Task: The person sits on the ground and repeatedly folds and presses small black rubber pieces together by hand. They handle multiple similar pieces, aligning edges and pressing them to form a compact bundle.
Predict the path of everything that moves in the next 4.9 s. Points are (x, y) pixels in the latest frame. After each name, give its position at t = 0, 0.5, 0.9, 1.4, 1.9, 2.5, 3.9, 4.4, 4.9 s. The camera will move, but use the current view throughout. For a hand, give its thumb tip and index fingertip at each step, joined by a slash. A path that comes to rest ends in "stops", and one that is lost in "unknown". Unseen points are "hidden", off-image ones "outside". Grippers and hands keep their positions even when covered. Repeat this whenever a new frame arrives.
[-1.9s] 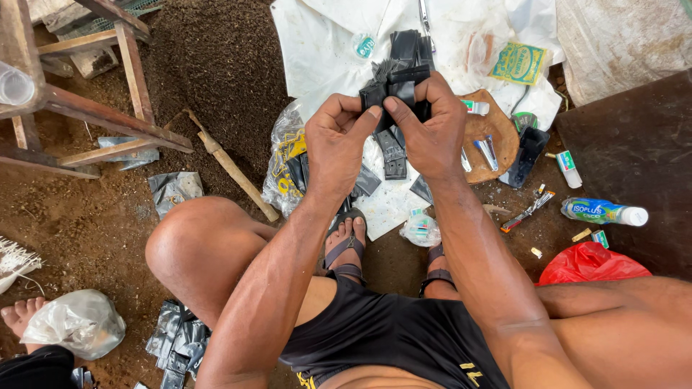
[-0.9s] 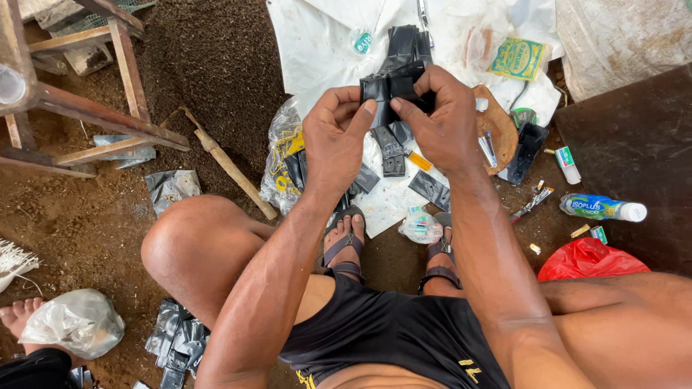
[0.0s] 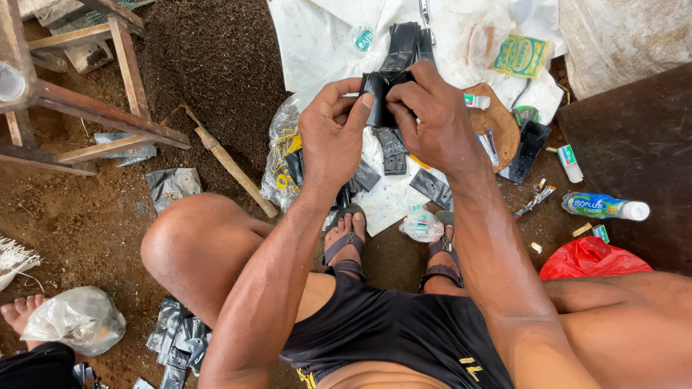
left hand: (368, 100)/(363, 87) (346, 89)/(348, 71) (347, 86)/(347, 69) (356, 94)/(353, 74) (361, 96)/(361, 84) (359, 93)/(357, 83) (354, 90)/(356, 79) (347, 87)/(351, 77) (349, 87)/(354, 77)
right hand: (391, 108)/(394, 99) (400, 107)/(396, 86) (393, 120)/(393, 97) (370, 123)/(381, 81) (378, 106)/(388, 98) (381, 111)/(382, 81) (368, 108)/(373, 94) (404, 95)/(408, 77) (365, 111)/(371, 90)

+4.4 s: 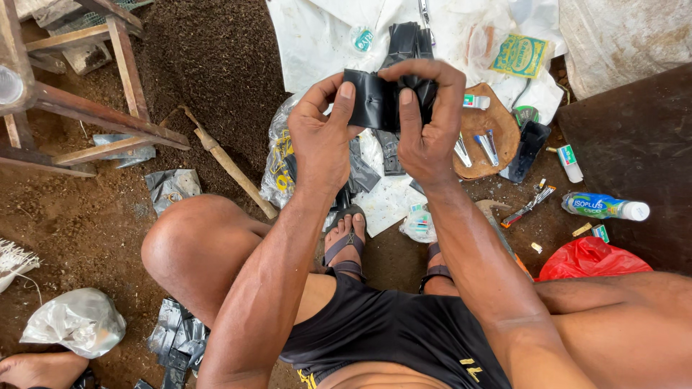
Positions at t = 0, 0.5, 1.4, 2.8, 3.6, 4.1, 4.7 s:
right hand: (404, 95)/(409, 77) (366, 111)/(372, 91) (373, 103)/(384, 99) (381, 101)/(388, 97) (358, 116)/(369, 82) (377, 100)/(383, 97) (359, 119)/(373, 79)

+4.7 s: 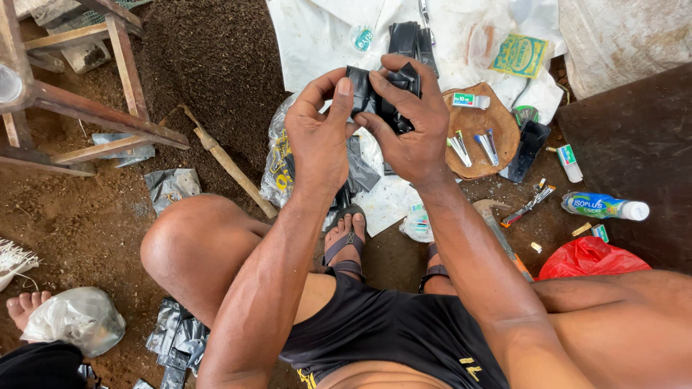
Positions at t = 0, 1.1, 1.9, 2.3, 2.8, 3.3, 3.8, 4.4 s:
bundle of black rubber pieces: (382, 94) (370, 85) (380, 96) (378, 97) (381, 94) stops
left hand: (345, 84)/(346, 72) (326, 74)/(319, 62) (343, 87)/(335, 76) (347, 86)/(341, 76) (352, 92)/(359, 87) (366, 95)/(369, 86) (361, 93)/(364, 84) (350, 90)/(355, 82)
right hand: (357, 118)/(370, 78) (400, 101)/(412, 47) (407, 108)/(388, 74) (357, 126)/(371, 79) (375, 101)/(386, 96) (383, 95)/(389, 94) (380, 94)/(381, 88) (390, 92)/(385, 79)

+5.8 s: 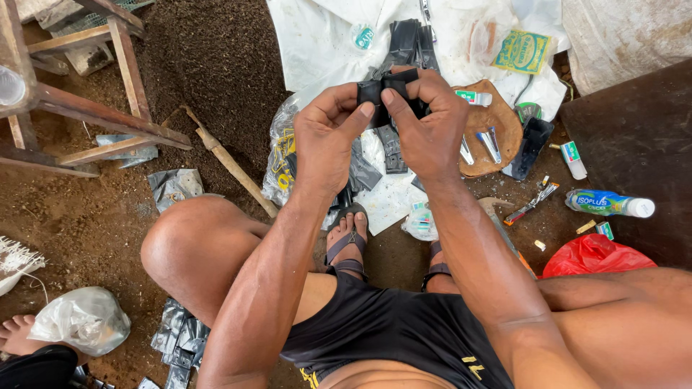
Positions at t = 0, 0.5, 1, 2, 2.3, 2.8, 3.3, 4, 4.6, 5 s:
bundle of black rubber pieces: (386, 94) (380, 97) (386, 93) (383, 94) (378, 93) (380, 96) (387, 94) (366, 66) (383, 65) (383, 62)
left hand: (370, 106)/(367, 89) (372, 97)/(362, 106) (364, 94)/(360, 86) (358, 93)/(362, 85) (357, 94)/(358, 87) (374, 106)/(369, 90) (358, 98)/(353, 86) (343, 93)/(336, 89) (359, 109)/(361, 93) (374, 115)/(362, 98)
right hand: (385, 94)/(393, 100) (381, 95)/(391, 102) (373, 114)/(388, 62) (388, 104)/(386, 93) (378, 109)/(379, 103) (379, 107)/(388, 110) (406, 94)/(412, 99) (359, 132)/(354, 108) (371, 118)/(375, 85) (380, 109)/(380, 95)

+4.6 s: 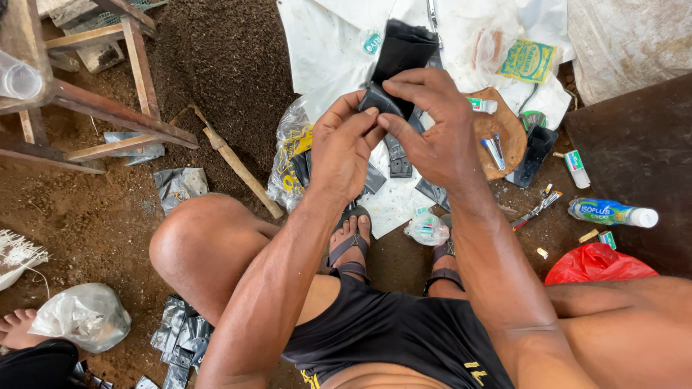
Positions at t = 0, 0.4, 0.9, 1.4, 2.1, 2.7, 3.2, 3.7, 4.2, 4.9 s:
bundle of black rubber pieces: (396, 69) (396, 66) (404, 73) (401, 78) (401, 76) (397, 78) (399, 84) (401, 90) (406, 75) (406, 82)
left hand: (370, 111)/(372, 96) (385, 117)/(373, 101) (386, 113)/(385, 102) (394, 119)/(388, 103) (395, 113)/(384, 111) (390, 110)/(380, 108) (381, 100)/(382, 90) (382, 99)/(387, 85) (389, 111)/(385, 85) (392, 112)/(387, 81)
right hand: (383, 120)/(388, 88) (392, 111)/(392, 97) (396, 117)/(408, 100) (395, 131)/(406, 97) (404, 102)/(409, 101) (403, 101)/(406, 80) (402, 113)/(402, 94) (416, 101)/(413, 91) (398, 119)/(405, 104) (409, 95)/(415, 101)

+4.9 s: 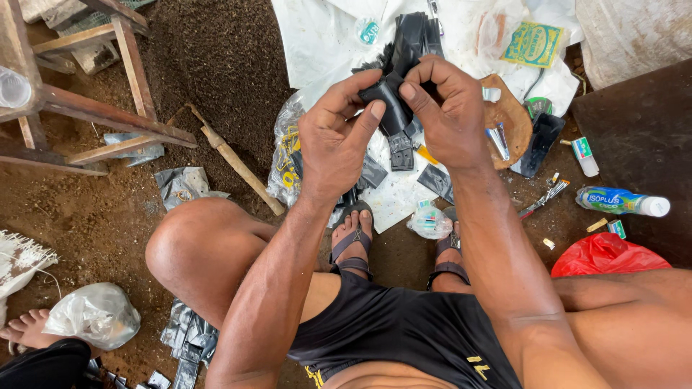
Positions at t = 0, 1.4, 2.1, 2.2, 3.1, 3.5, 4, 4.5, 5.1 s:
left hand: (383, 108)/(376, 76) (381, 107)/(362, 71) (381, 108)/(358, 69) (381, 109)/(357, 70) (377, 104)/(356, 70) (374, 102)/(353, 68) stops
right hand: (400, 90)/(407, 95) (388, 113)/(397, 91) (391, 97)/(408, 99) (395, 96)/(412, 101) (381, 110)/(397, 93) (398, 91)/(397, 87) (400, 89)/(406, 91) (403, 93)/(407, 82) (372, 119)/(399, 93)

